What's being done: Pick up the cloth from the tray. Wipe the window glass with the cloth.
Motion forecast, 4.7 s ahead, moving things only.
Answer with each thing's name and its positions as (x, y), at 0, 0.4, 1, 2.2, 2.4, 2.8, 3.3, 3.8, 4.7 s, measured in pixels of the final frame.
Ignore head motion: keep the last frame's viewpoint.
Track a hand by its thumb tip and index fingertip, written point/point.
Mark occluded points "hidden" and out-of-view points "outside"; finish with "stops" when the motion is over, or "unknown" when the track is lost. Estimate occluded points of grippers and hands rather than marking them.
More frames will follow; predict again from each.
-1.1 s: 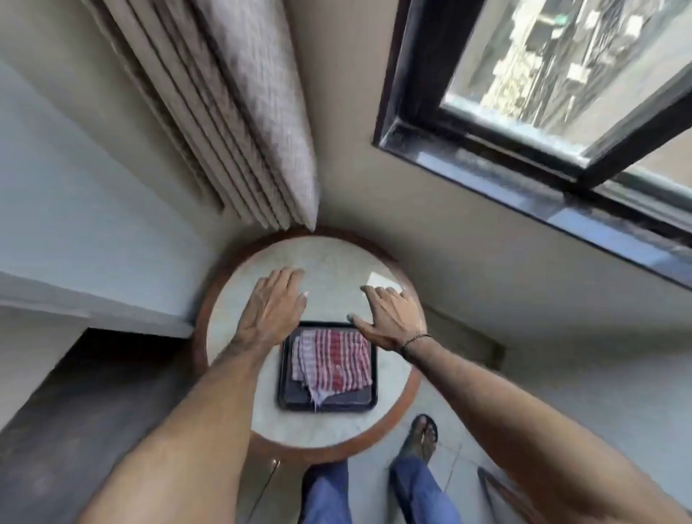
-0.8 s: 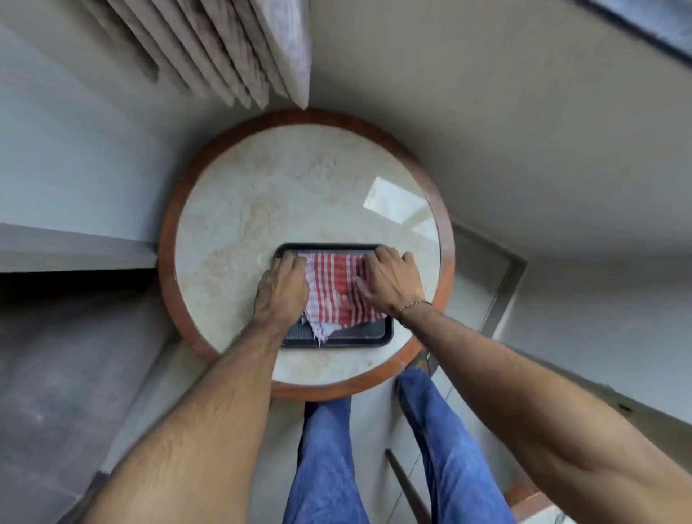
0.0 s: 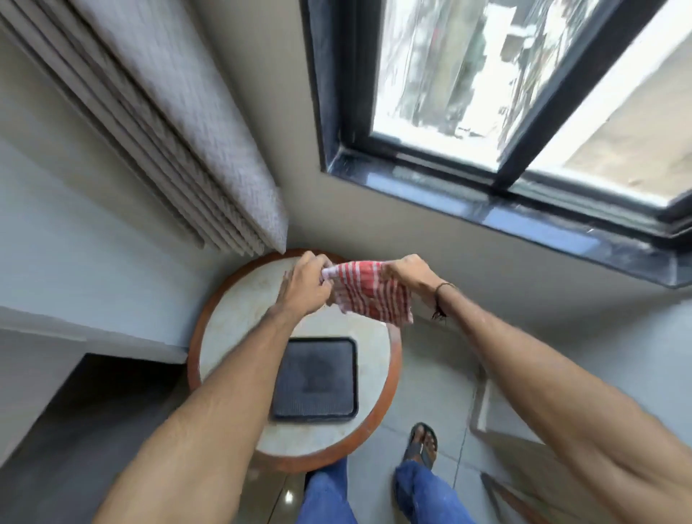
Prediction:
red and white checkered cloth: (368, 290) outside hidden hidden hidden hidden hidden hidden hidden
left hand: (328, 277)/(330, 272) outside unknown
right hand: (387, 269)/(392, 279) outside unknown

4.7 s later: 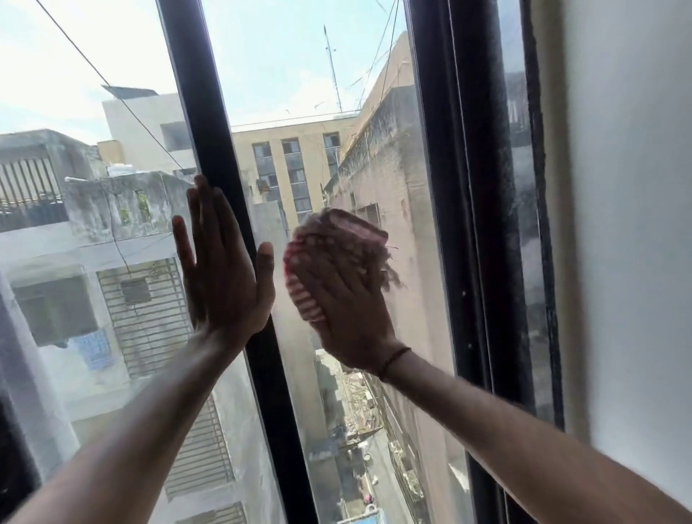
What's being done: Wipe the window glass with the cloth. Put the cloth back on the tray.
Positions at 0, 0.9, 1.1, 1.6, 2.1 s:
red and white checkered cloth: (335, 257) (378, 230) (334, 288) outside outside
left hand: (260, 239)/(208, 189) (268, 246)/(214, 193) (271, 243)/(217, 192) outside/(289, 520) outside
right hand: (316, 293)/(302, 251) (349, 270)/(340, 227) (343, 330)/(308, 302) (406, 515)/outside outside

